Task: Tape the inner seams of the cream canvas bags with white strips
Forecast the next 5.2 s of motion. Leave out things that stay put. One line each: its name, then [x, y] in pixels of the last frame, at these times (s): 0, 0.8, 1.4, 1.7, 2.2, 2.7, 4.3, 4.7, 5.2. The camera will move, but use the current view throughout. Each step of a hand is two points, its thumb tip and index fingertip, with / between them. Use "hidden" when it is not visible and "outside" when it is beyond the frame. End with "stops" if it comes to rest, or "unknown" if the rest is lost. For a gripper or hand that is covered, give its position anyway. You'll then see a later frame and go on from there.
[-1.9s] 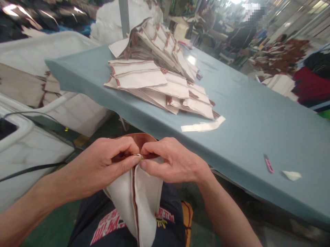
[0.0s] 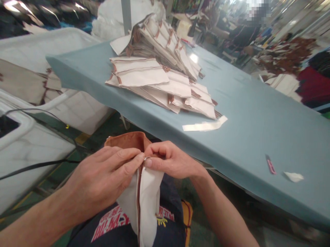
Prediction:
cream canvas bag with brown lining: [140, 191] [135, 195] [140, 195] [138, 197] [141, 196] [152, 186] [138, 184] [152, 167] [145, 179]
left hand: [126, 169]/[147, 158] [135, 156]/[116, 177] [143, 160]/[126, 183] [140, 167]/[118, 188] [136, 156]/[124, 175] [150, 158]/[120, 187] [132, 150]/[134, 158] [144, 139]/[143, 149] [150, 153]/[135, 161]
right hand: [134, 176]/[151, 167] [133, 170]/[142, 178] [139, 165]/[147, 175] [138, 172]/[143, 179] [147, 160]/[148, 166] [144, 164]/[149, 174] [165, 147]/[165, 159] [147, 136]/[162, 147] [143, 150]/[152, 157]

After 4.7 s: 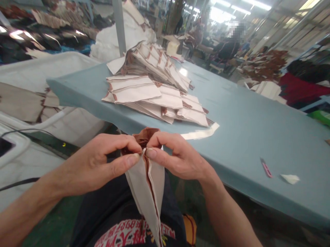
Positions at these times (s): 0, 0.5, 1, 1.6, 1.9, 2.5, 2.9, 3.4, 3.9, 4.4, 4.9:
cream canvas bag with brown lining: [145, 181] [140, 194] [133, 196] [129, 197] [131, 196] [131, 194] [133, 200] [132, 201] [134, 200] [130, 200] [128, 203]
left hand: [137, 155]/[138, 163] [144, 167]/[131, 176] [136, 174]/[126, 188] [134, 174]/[129, 190] [132, 171]/[129, 187] [136, 169]/[125, 186] [135, 172]/[121, 187] [134, 167]/[119, 183] [137, 166]/[133, 176] [128, 166]/[129, 178] [126, 171]/[122, 185]
right hand: [138, 153]/[154, 161] [137, 165]/[147, 170] [133, 172]/[146, 176] [139, 171]/[143, 175] [138, 168]/[137, 174] [146, 161]/[144, 170] [146, 169]/[146, 174] [137, 170]/[143, 168] [125, 178]/[152, 172] [127, 178]/[149, 174] [131, 182]/[146, 178]

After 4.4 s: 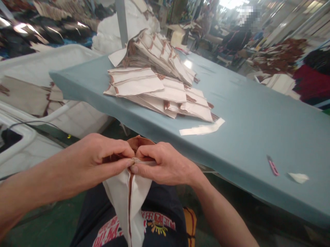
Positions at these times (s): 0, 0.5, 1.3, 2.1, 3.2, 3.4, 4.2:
cream canvas bag with brown lining: [129, 192] [128, 196] [127, 195] [124, 195] [121, 193] [120, 192] [126, 181]
left hand: [128, 159]/[129, 171] [125, 164]/[122, 177] [124, 168]/[129, 174] [118, 168]/[137, 169] [128, 154]/[117, 174] [133, 156]/[113, 172] [131, 148]/[118, 160]
right hand: [127, 171]/[149, 167] [131, 174]/[146, 172] [137, 171]/[149, 171] [127, 177]/[145, 175] [134, 167]/[148, 173] [128, 171]/[146, 176] [125, 156]/[143, 162]

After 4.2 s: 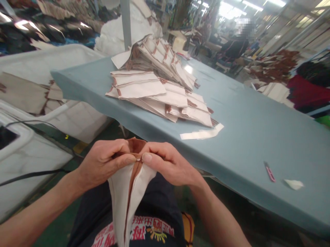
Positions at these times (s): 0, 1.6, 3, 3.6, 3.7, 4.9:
cream canvas bag with brown lining: [129, 187] [125, 199] [122, 196] [117, 180] [124, 179] [113, 182]
left hand: [134, 152]/[120, 163] [139, 172]/[120, 185] [124, 161]/[107, 188] [128, 152]/[121, 167] [134, 152]/[130, 161] [105, 174]/[99, 187]
right hand: [131, 161]/[147, 167] [137, 169]/[144, 182] [160, 162]/[147, 152] [117, 191]/[125, 203] [121, 190]/[129, 204] [112, 198]/[118, 200]

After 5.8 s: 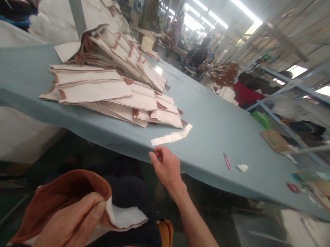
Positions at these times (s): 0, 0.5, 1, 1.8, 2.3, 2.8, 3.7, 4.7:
cream canvas bag with brown lining: [79, 210] [122, 183] [131, 183] [126, 185] [125, 185] [122, 187] [135, 182] [131, 187]
single white tape strip: hidden hidden [155, 136] [170, 135] [174, 137] [181, 140] [204, 133] [169, 160]
stack of white tape strips: [173, 137] [176, 136] [167, 134] [159, 135] [162, 135] [160, 137] [161, 136] [156, 138]
right hand: [151, 154]/[152, 153] [157, 141]/[156, 144] [147, 132]/[149, 141] [196, 127]/[193, 128] [203, 123]/[199, 123] [199, 127]/[196, 127] [211, 116]/[209, 125] [167, 135]/[165, 141]

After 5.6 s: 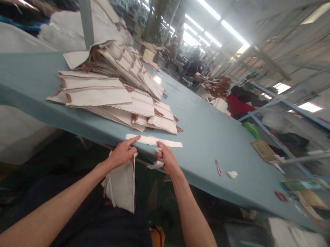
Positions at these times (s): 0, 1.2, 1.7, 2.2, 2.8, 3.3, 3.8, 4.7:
cream canvas bag with brown lining: [121, 183] [108, 208] [90, 236] outside [90, 244] [86, 242] [69, 238] [64, 244]
single white tape strip: [156, 163] [117, 190] [83, 216] [84, 237] [83, 228] [92, 199] [101, 200] [92, 212]
left hand: [142, 145]/[139, 144] [120, 192]/[132, 190] [109, 189]/[110, 190] [118, 222]/[101, 229] [113, 206]/[96, 224] [113, 194]/[97, 218] [81, 188]/[67, 221] [71, 222]/[70, 236]
right hand: [157, 143]/[157, 143] [129, 145]/[130, 151] [130, 177]/[135, 173] [105, 213]/[78, 218] [93, 218]/[72, 218] [88, 200]/[84, 212] [100, 203]/[98, 217] [96, 214]/[92, 225]

